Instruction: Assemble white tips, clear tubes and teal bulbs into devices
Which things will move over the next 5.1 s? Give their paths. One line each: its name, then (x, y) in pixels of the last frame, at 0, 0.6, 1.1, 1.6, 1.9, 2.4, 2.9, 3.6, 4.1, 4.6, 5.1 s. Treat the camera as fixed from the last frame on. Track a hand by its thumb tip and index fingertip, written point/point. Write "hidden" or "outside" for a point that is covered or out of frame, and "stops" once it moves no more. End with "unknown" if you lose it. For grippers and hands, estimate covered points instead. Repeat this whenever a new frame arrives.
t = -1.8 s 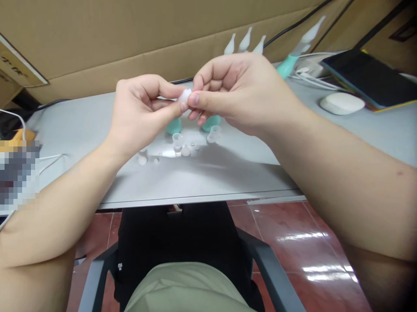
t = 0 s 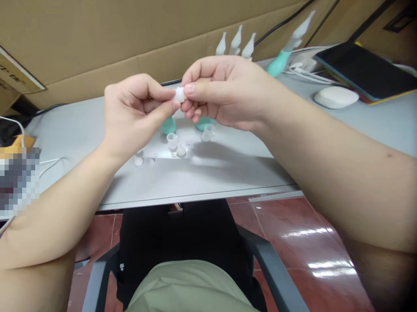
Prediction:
small white cap: (180, 94) (186, 105) (193, 110) (208, 153) (208, 155) (205, 152) stops
clear plastic tube: (208, 133) (208, 133) (208, 133) (208, 133) (208, 133) (208, 133) (206, 137) (180, 93) (189, 101) (191, 109) (192, 109)
left hand: (177, 105)/(169, 103) (184, 105)/(178, 112) (181, 113)/(181, 123) (200, 146)/(211, 155) (199, 145)/(204, 155) (195, 135)/(207, 136) (195, 133)/(197, 143) (181, 92)/(184, 106) (238, 133)/(224, 109) (184, 109)/(186, 121) (183, 109)/(185, 122)
right hand: (160, 92)/(185, 91) (179, 109)/(195, 102) (191, 115)/(188, 104) (226, 152)/(233, 150) (216, 152)/(226, 153) (214, 149)/(210, 144) (214, 147)/(209, 143) (160, 111)/(171, 90) (172, 105)/(198, 101) (174, 117)/(197, 109) (179, 115)/(200, 110)

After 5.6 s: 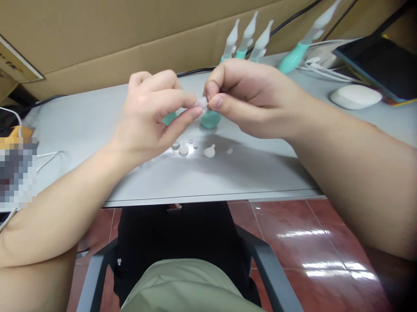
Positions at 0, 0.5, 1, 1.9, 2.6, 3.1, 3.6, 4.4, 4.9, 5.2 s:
clear plastic tube: (201, 104) (201, 107) (200, 104) (203, 106) (194, 112) (206, 131) (212, 137) stops
left hand: (190, 103)/(191, 118) (190, 110)/(190, 118) (192, 107)/(189, 114) (198, 107)/(190, 119) (186, 111)/(185, 118) (196, 126)/(200, 129) (199, 133)/(203, 139) (197, 134)/(205, 135) (175, 94)/(189, 57) (147, 123)/(144, 105)
right hand: (188, 108)/(209, 103) (205, 104)/(213, 108) (194, 107)/(204, 102) (203, 100)/(215, 105) (216, 125)/(221, 116) (226, 133)/(224, 132) (230, 133)/(220, 136) (236, 102)/(219, 110) (236, 87)/(212, 99) unknown

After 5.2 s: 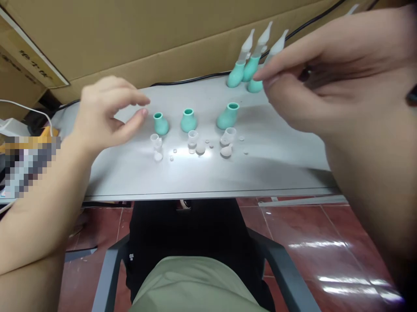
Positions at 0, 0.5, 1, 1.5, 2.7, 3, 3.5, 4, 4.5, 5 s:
small white cap: (158, 156) (158, 156) (158, 157) (154, 132) (157, 125) (157, 123) (156, 125) (156, 127) (156, 128) (158, 131)
left hand: (178, 124)/(172, 108) (142, 137)/(145, 141) (154, 158)/(155, 157) (156, 135)/(149, 131) (162, 135)/(148, 137) (165, 134)/(152, 137) (156, 131)/(156, 125) (158, 137)/(158, 126) (155, 139)/(158, 128) (155, 138)/(159, 134)

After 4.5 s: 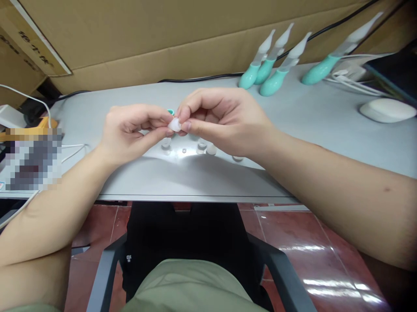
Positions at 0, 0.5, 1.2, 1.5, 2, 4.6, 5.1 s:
small white cap: (175, 125) (176, 128) (178, 132) (178, 135) (174, 133) (169, 164) (169, 164)
left hand: (175, 136)/(178, 124) (171, 135)/(176, 131) (171, 144)/(181, 134) (171, 141)/(177, 138) (168, 138)/(176, 132) (164, 142)/(165, 141) (164, 140)/(163, 141)
right hand: (171, 129)/(180, 125) (164, 139)/(184, 124) (164, 140)/(182, 125) (165, 142)/(183, 128) (171, 129)/(184, 128) unknown

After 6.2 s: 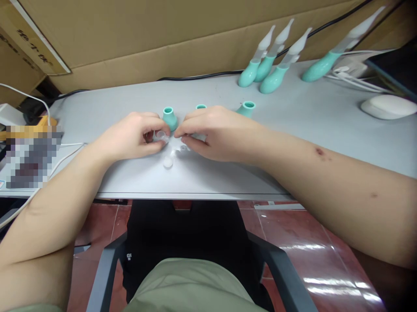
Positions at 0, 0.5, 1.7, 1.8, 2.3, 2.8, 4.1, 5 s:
clear plastic tube: (161, 136) (162, 136) (167, 128) (166, 128) (167, 130) (170, 133) (168, 129) (172, 135)
tiny clear ring: (184, 148) hidden (175, 125) (175, 124) hidden hidden hidden hidden
left hand: (159, 144)/(166, 144) (160, 140)/(167, 141) (173, 142)/(176, 129) (173, 142)/(178, 130) (177, 141)/(176, 135) (175, 142)/(175, 133) (176, 137)/(175, 131) (174, 143)/(182, 138)

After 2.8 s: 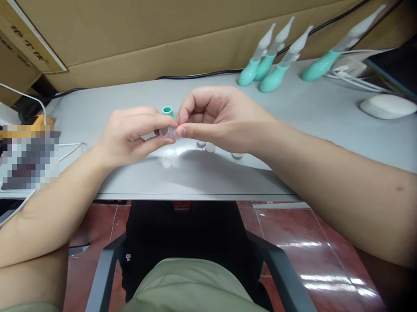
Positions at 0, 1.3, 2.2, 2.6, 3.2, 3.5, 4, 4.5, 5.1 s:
clear plastic tube: (169, 133) (167, 128) (171, 135) (168, 131) (168, 133) (169, 123) (190, 86) (184, 97) (178, 110)
teal bulb: (168, 114) (168, 114) (168, 114) (168, 114) (168, 114) (168, 114) (168, 114) (170, 129) (169, 132)
left hand: (174, 143)/(174, 133) (175, 137)/(174, 131) (173, 143)/(181, 138) (172, 139)/(177, 133) (175, 139)/(178, 135) (177, 131)/(177, 122) (169, 132)/(165, 90) (177, 127)/(176, 121) (186, 133)/(179, 128)
right hand: (162, 139)/(184, 127) (163, 135)/(180, 121) (167, 139)/(182, 128) (169, 137)/(182, 124) (161, 144)/(182, 125) (159, 139)/(171, 115) (168, 98)/(186, 85) unknown

